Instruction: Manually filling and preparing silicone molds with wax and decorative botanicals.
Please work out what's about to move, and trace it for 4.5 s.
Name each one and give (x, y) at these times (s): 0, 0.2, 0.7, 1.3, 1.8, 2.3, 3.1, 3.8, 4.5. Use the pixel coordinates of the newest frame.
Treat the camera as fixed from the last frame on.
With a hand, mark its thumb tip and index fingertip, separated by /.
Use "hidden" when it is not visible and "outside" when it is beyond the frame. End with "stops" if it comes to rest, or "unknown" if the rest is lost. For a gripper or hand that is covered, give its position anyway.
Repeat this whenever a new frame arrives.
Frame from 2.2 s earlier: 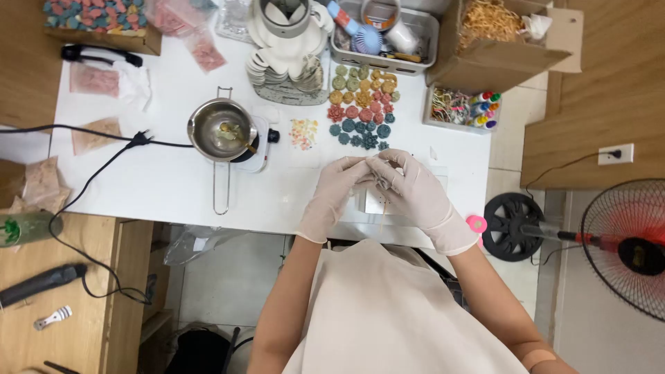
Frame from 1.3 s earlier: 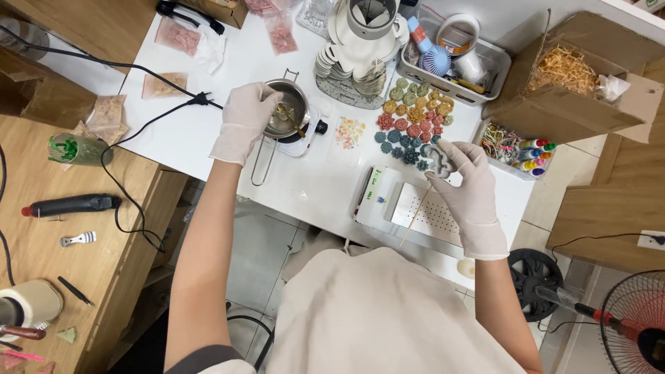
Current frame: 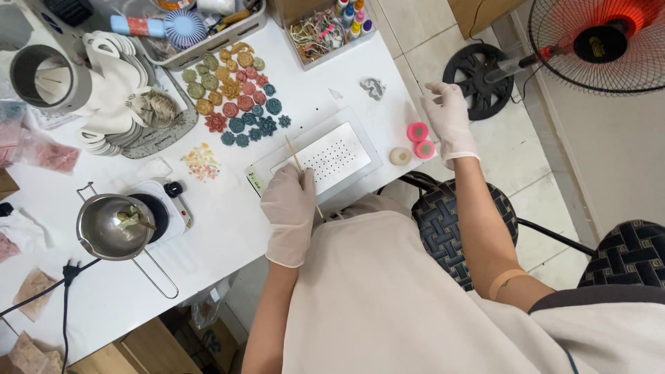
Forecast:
round pink silicone mold: (425, 150) (425, 150) (434, 148) (365, 149) (264, 227) (189, 268) (137, 372) outside outside
pale green wax succulent: (427, 150) (427, 150) (435, 148) (366, 149) (263, 230) (187, 269) (131, 362) outside outside
left hand: (313, 173)/(299, 182) (309, 169)/(300, 175) (307, 178)/(298, 186) (335, 188)/(320, 156) (288, 223)/(261, 187) (202, 268)/(175, 208) (169, 349)/(131, 361) (163, 370)/outside (165, 364)/outside
right hand: (422, 102)/(428, 87) (442, 146)/(450, 120) (424, 160)/(441, 143) (363, 166)/(372, 120) (286, 236)/(267, 203) (216, 275)/(204, 240) (192, 337)/(176, 335) outside outside/(170, 370)

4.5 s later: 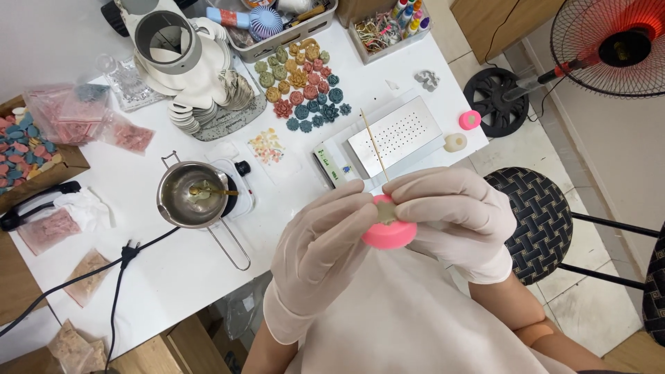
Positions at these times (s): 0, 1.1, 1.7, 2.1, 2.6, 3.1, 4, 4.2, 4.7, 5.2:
round pink silicone mold: (389, 224) (392, 148) (409, 133) (404, 131) (407, 131) (405, 133) (408, 133) (408, 132) (411, 130) (414, 128)
left hand: (374, 226)/(365, 206) (388, 160)/(384, 134) (406, 137)/(405, 123) (401, 132)/(400, 121) (409, 135)/(406, 124) (404, 134)/(400, 124) (409, 136)/(404, 125) (409, 135)/(403, 123) (410, 136)/(401, 125) (413, 134)/(405, 120)
right hand: (392, 233)/(407, 206) (400, 160)/(401, 134) (416, 136)/(413, 125) (415, 133)/(411, 127) (413, 135)/(413, 132) (409, 138)/(412, 134) (412, 138)/(417, 133) (413, 138)/(417, 132) (416, 137)/(419, 131) (419, 134)/(423, 128)

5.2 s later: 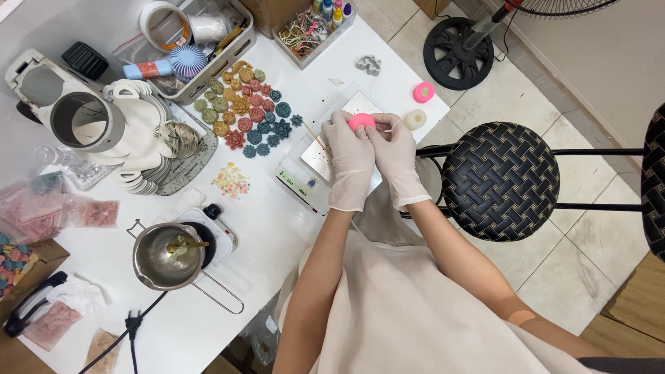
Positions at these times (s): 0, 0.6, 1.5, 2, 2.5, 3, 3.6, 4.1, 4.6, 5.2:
round pink silicone mold: (362, 123) (363, 122) (365, 121) (364, 120) (361, 160) (338, 194) (311, 203) (298, 215) (273, 230) (183, 289)
left hand: (362, 129)/(350, 118) (365, 130)/(351, 120) (366, 127)/(351, 117) (366, 127)/(350, 117) (353, 166)/(348, 146) (316, 195)/(328, 176) (296, 209)/(302, 187) (282, 219)/(291, 200) (255, 237)/(262, 217) (177, 306)/(172, 293)
right hand: (368, 127)/(372, 118) (368, 128)/(372, 121) (365, 127)/(375, 119) (365, 126)/(374, 118) (368, 167)/(375, 150) (350, 213)/(341, 199) (386, 127)/(388, 104) (374, 124)/(372, 116) (372, 118)/(373, 113) (187, 251)/(185, 245)

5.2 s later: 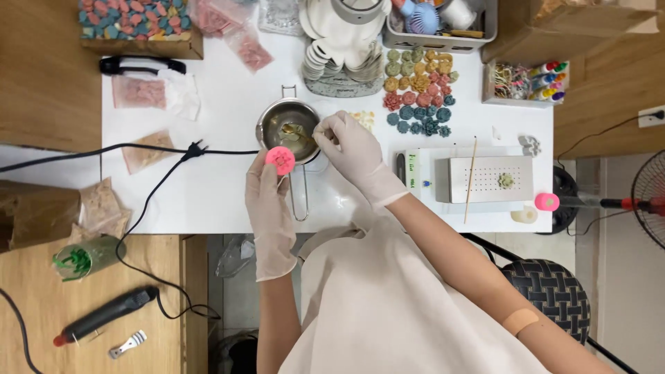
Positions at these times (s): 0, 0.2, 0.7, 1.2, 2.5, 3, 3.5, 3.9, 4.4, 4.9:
round pink silicone mold: (279, 160) (282, 155) (291, 145) (298, 145) (297, 153) (283, 149) (293, 144) (298, 145) (282, 142) (283, 134)
left hand: (267, 168)/(266, 154) (271, 163)/(271, 150) (283, 148)/(282, 140) (294, 146)/(292, 139) (293, 151)/(290, 147) (276, 151)/(270, 148) (287, 144)/(287, 138) (291, 145)/(289, 139) (270, 146)/(268, 143) (277, 141)/(274, 130)
right hand: (317, 138)/(321, 133) (309, 137)/(313, 128) (296, 156)/(292, 137) (306, 152)/(303, 142) (307, 162)/(304, 153) (310, 137)/(302, 126) (301, 151)/(299, 134) (307, 150)/(307, 137) (303, 136)/(299, 126) (287, 144)/(288, 130)

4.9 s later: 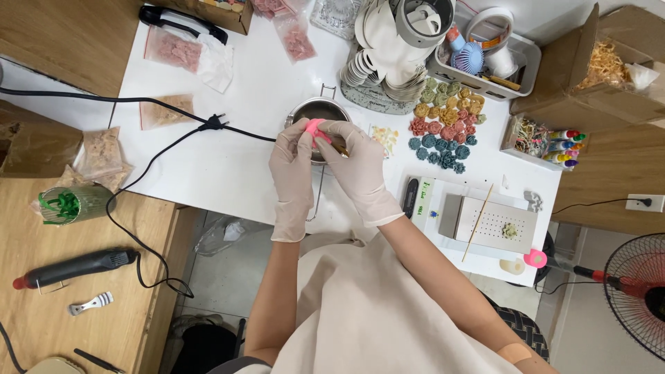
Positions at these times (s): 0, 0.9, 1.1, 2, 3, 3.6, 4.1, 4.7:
round pink silicone mold: (317, 131) (333, 134) (329, 135) (299, 135) (308, 133) (324, 133) (337, 131) (344, 135)
left hand: (307, 135)/(306, 123) (328, 141)/(325, 129) (324, 139)/(323, 127) (290, 133)/(290, 125) (297, 135)/(301, 124) (309, 134)/(321, 131) (320, 129)/(332, 127) (334, 133)/(336, 130)
right hand: (319, 141)/(324, 129) (337, 140)/(344, 132) (336, 142)/(343, 136) (334, 140)/(333, 125) (322, 144)/(318, 131) (336, 145)/(336, 130) (340, 146)/(345, 131) (347, 150)/(350, 139)

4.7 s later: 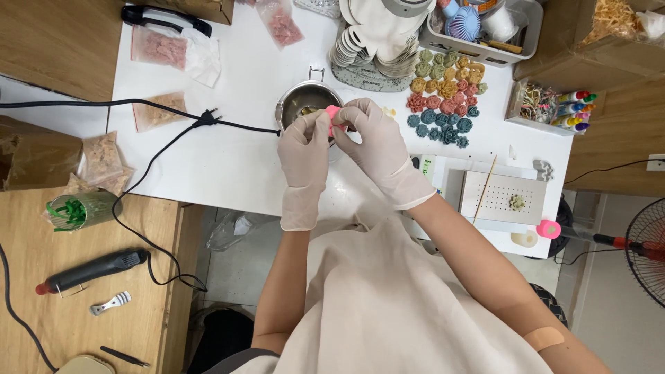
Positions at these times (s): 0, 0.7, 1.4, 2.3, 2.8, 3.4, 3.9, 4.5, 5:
round pink silicone mold: (332, 117) (336, 112) (340, 105) (282, 117) (280, 118) (282, 115) (300, 114) (315, 109) (325, 108)
left hand: (322, 116)/(325, 113) (326, 117)/(331, 114) (331, 117)/(334, 105) (267, 118)/(272, 109) (264, 117)/(271, 112) (269, 121)/(275, 116) (288, 118)/(296, 113) (297, 110)/(310, 104) (312, 108)/(322, 99)
right hand: (336, 133)/(338, 121) (343, 123)/(345, 111) (346, 117)/(350, 107) (328, 119)/(324, 108) (327, 114)/(315, 98) (323, 104)/(315, 92) (311, 119)/(309, 102) (323, 113)/(323, 99) (336, 111)/(336, 99)

